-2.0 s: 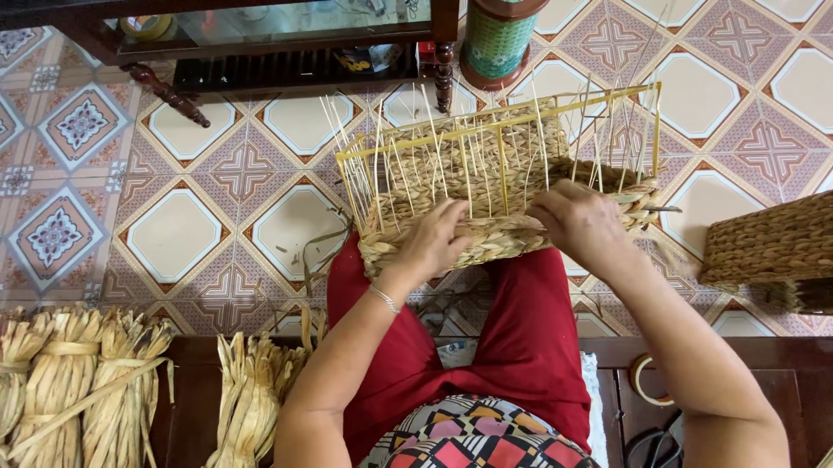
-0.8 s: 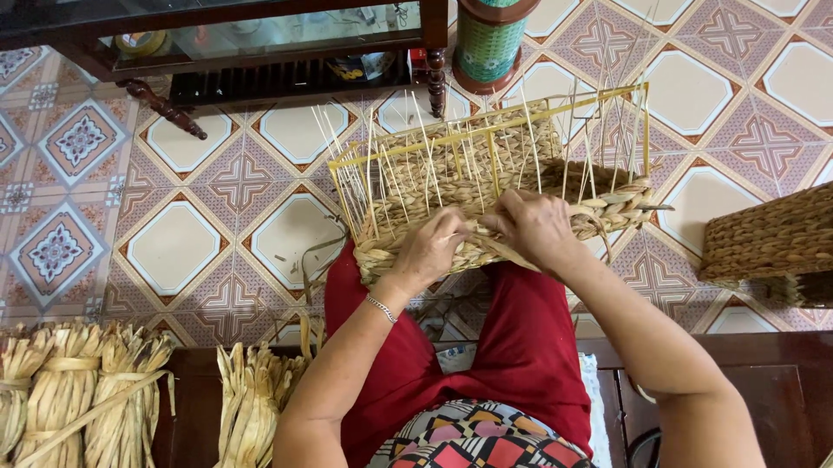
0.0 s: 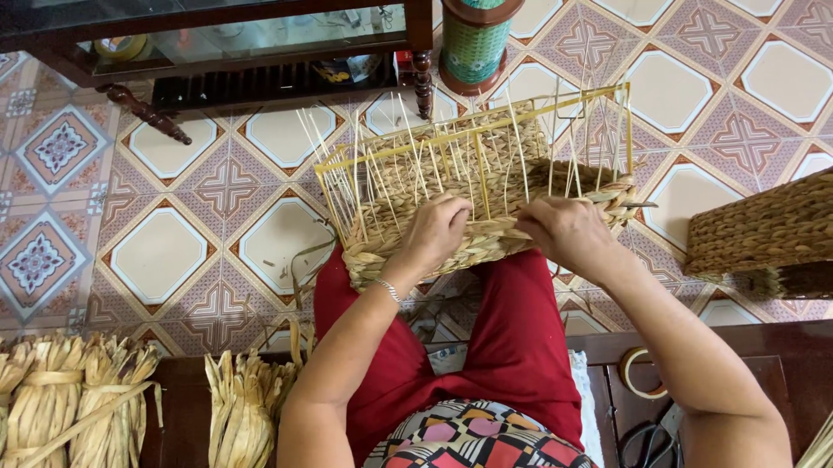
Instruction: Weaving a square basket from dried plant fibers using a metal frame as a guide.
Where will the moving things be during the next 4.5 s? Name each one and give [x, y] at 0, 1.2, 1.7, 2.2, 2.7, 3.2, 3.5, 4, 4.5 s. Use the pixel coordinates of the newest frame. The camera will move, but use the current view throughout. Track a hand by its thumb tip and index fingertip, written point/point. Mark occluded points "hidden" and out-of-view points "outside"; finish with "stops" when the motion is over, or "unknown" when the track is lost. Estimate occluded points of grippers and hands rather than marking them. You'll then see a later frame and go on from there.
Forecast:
half-woven basket on metal frame: [476, 186] [476, 185] [472, 180] [474, 183] [473, 185] [473, 184] [472, 182] [472, 183] [452, 192]
left hand: [464, 218]/[468, 221] [472, 206]/[465, 202] [471, 212]/[484, 206] [472, 204]/[465, 191] [481, 214]/[474, 233] [490, 198]/[477, 213] [488, 204]/[472, 214] [351, 237]/[316, 228] [305, 210]/[315, 210]
right hand: [518, 236]/[524, 230] [501, 224]/[515, 219] [528, 251]/[541, 245] [492, 191]/[492, 180] [493, 187]/[487, 178] [524, 215]/[520, 203] [617, 179]/[606, 175] [622, 184]/[625, 176] [600, 218]/[602, 211]

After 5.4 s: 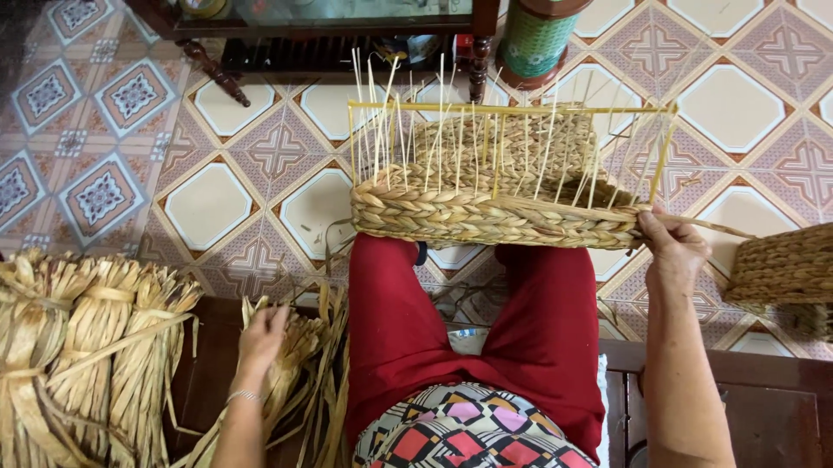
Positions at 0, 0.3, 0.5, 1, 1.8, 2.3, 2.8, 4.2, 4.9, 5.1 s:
dried fiber strand: hidden hidden [296, 341] [454, 300] [552, 206] [511, 239] [531, 217] [548, 238] [548, 236] [584, 239]
left hand: [285, 310]/[275, 311] [276, 347]/[273, 343] [314, 302]/[315, 301] [511, 205]/[510, 207] [488, 227]/[495, 221] [489, 227]/[499, 217] [487, 212]/[519, 161] [514, 216]/[508, 209] [517, 205]/[526, 199] [528, 205]/[530, 210]
right hand: [649, 216]/[654, 222] [651, 214]/[655, 216] [652, 218]/[658, 211] [540, 252]/[537, 237] [620, 205]/[627, 201] [519, 213]/[533, 212] [548, 209]/[553, 200] [538, 211]/[572, 208] [554, 255]/[574, 240] [568, 242]/[588, 235]

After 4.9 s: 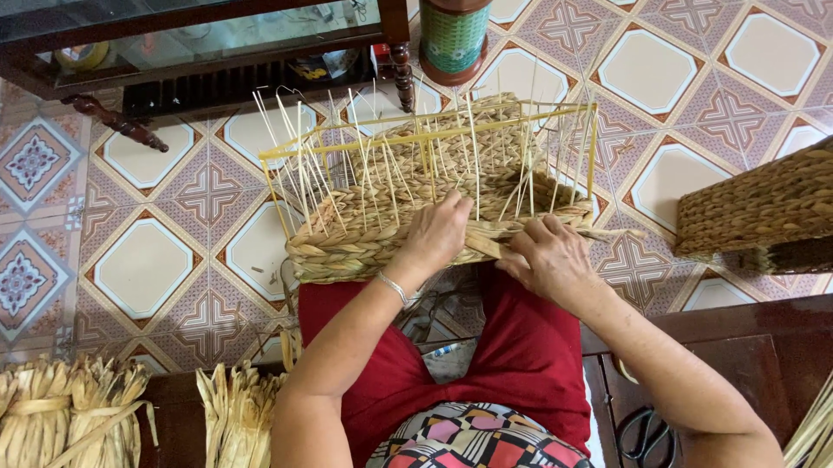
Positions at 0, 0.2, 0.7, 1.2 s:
dried fiber strand: [492, 244] [527, 242] [580, 220] [552, 215]
left hand: [459, 216]/[465, 208] [468, 216]/[471, 220] [489, 243]/[470, 236] [477, 233]/[474, 229]
right hand: [500, 265]/[516, 248] [512, 248]/[529, 238] [512, 221]/[535, 218] [499, 221]/[531, 214]

